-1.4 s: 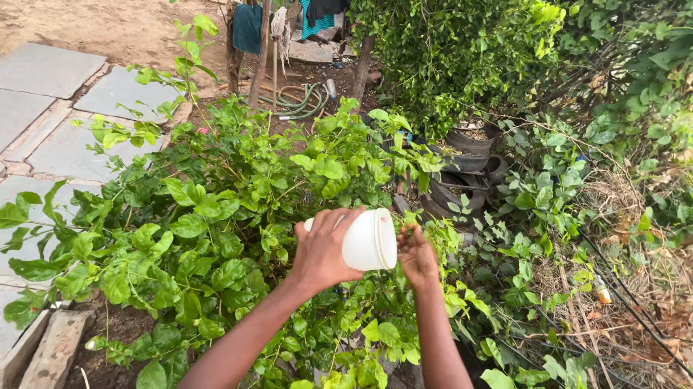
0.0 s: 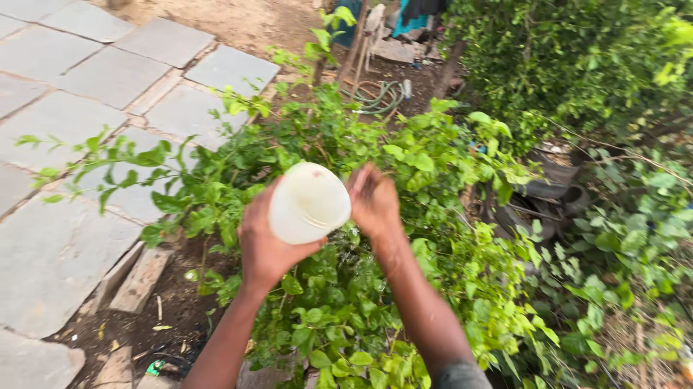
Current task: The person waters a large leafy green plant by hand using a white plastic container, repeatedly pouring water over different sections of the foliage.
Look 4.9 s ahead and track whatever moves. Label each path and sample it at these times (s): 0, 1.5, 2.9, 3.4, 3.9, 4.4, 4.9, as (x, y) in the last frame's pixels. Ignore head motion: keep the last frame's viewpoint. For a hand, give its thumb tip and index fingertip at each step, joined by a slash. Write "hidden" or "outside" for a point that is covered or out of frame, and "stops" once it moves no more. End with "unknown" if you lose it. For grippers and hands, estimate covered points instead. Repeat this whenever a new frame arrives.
white plastic container: (307, 204) (183, 211) (294, 122) (308, 90) (338, 98) (373, 76) (429, 119)
left hand: (321, 242)/(283, 180) (209, 239)/(141, 191) (308, 162)/(277, 91) (325, 120)/(284, 56) (349, 141)/(341, 65) (394, 98)/(358, 42) (426, 161)/(443, 85)
right hand: (368, 165)/(368, 172) (257, 132)/(249, 131) (357, 91)/(350, 84) (395, 28)/(380, 28) (386, 88)/(377, 82) (473, 25)/(458, 29) (464, 121)/(454, 115)

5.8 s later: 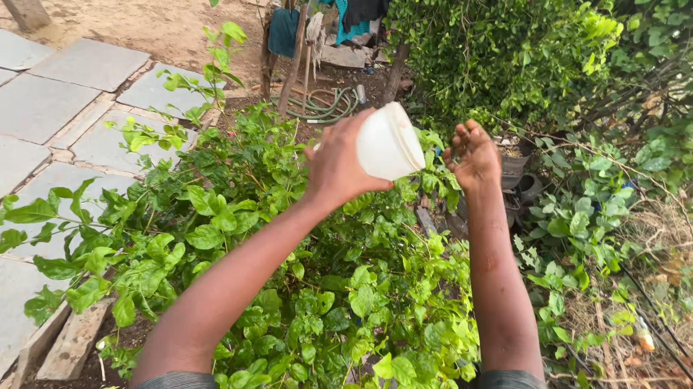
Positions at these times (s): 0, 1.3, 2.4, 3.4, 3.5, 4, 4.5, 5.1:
white plastic container: (377, 145) (398, 218) (388, 265) (240, 275) (238, 270) (65, 252) (120, 266) outside
left hand: (387, 189)/(371, 110) (400, 260)/(418, 188) (380, 298)/(414, 248) (256, 311)/(255, 247) (239, 300)/(258, 249) (114, 292)/(1, 227) (157, 302)/(105, 231) (56, 267)/outside
right hand: (473, 130)/(465, 123) (446, 207)/(435, 197) (428, 262)/(417, 248) (339, 246)/(333, 247) (319, 251)/(309, 246) (215, 158)/(202, 169) (250, 215)/(241, 209) (142, 114)/(125, 127)

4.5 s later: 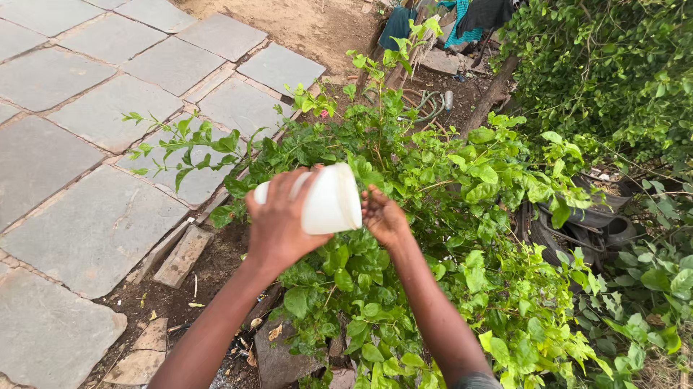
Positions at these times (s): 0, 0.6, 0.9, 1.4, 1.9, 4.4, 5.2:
white plastic container: (314, 201) (261, 147) (259, 164) (342, 200) (391, 208) hidden hidden
left hand: (328, 238)/(315, 170) (283, 188)/(227, 116) (276, 204)/(229, 133) (344, 219)/(377, 185) (393, 249)/(385, 176) outside outside
right hand: (377, 189)/(369, 183) (357, 84)/(341, 92) (317, 135)/(309, 134) (380, 194)/(365, 185) (491, 199)/(474, 205) unknown

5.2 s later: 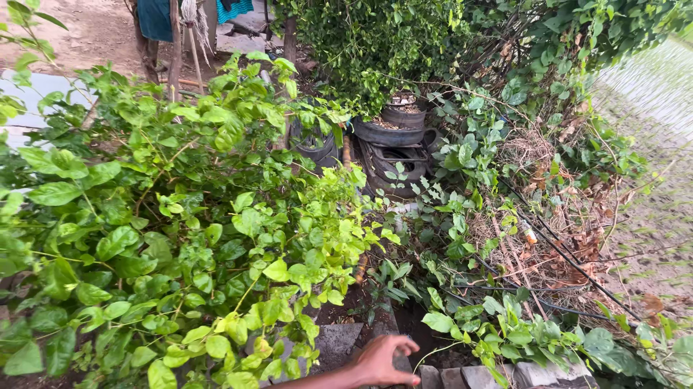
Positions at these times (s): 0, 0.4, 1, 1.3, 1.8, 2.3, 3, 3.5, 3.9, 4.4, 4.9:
white plastic container: hidden (462, 337) (223, 283) (162, 283) (117, 268) (118, 274) (57, 291) (134, 273) (130, 256) (189, 255) (160, 226)
left hand: (415, 384)/(415, 350) (409, 371)/(404, 301) (254, 322)/(209, 262) (190, 309)/(122, 264) (148, 293)/(69, 256) (142, 301)/(67, 259) (96, 309)/(8, 284) (146, 306)/(88, 252) (155, 286)/(101, 242) (199, 287)/(157, 230) (184, 252)/(136, 214)

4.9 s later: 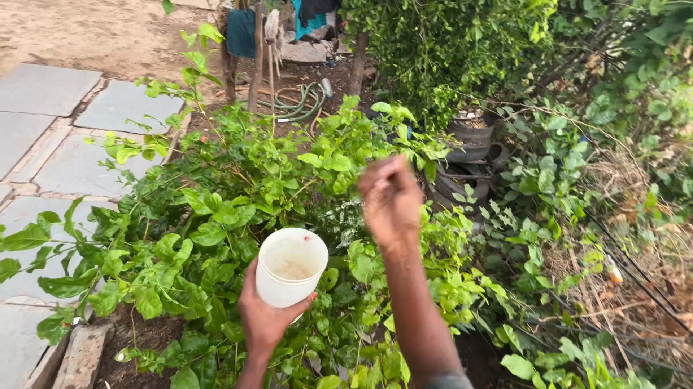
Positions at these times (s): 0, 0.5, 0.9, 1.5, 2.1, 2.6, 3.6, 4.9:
white plastic container: (289, 269) (314, 265) (346, 244) (366, 254) (377, 246) (402, 269) (373, 292) (185, 329)
left hand: (312, 297)/(267, 256) (327, 294)/(289, 247) (358, 275)/(323, 227) (375, 284)/(344, 231) (394, 276)/(357, 229) (402, 302)/(382, 240) (376, 322)/(358, 266) (222, 347)/(141, 324)
right hand: (402, 172)/(397, 179) (392, 199)/(383, 197) (396, 200)/(398, 207) (423, 209)/(413, 208) (525, 181)/(516, 189) (440, 246)/(434, 244) (409, 260)/(406, 264) (283, 186)/(275, 199)

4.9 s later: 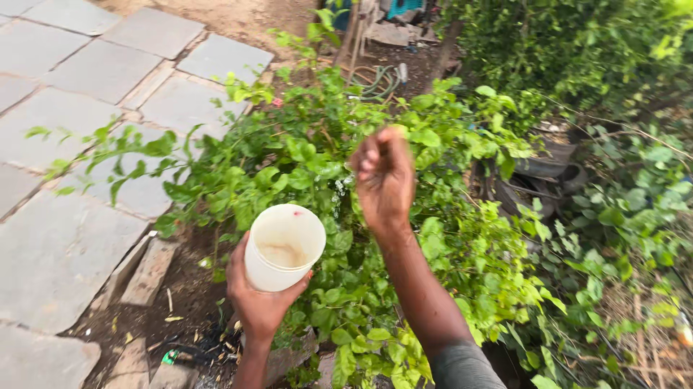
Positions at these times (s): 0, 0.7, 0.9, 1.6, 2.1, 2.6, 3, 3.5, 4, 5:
white plastic container: (283, 249) (294, 259) (260, 250) (264, 266) (252, 270) (293, 279) (301, 270) (308, 267) (324, 244) (238, 197)
left hand: (308, 273)/(252, 233) (304, 288)/(259, 241) (282, 276)/(225, 238) (280, 294)/(226, 252) (276, 296)/(214, 259) (306, 312)/(260, 261) (316, 301)/(270, 252) (322, 302)/(279, 248) (338, 279)/(295, 226) (260, 230)/(199, 182)
right hand: (391, 146)/(382, 156) (337, 221)/(333, 224) (323, 165)/(318, 177) (323, 204)/(310, 205) (354, 171)/(349, 177) (357, 233)/(348, 233) (348, 218)/(351, 217) (382, 194)/(378, 186) (364, 196)/(363, 199) (276, 151)/(269, 151)

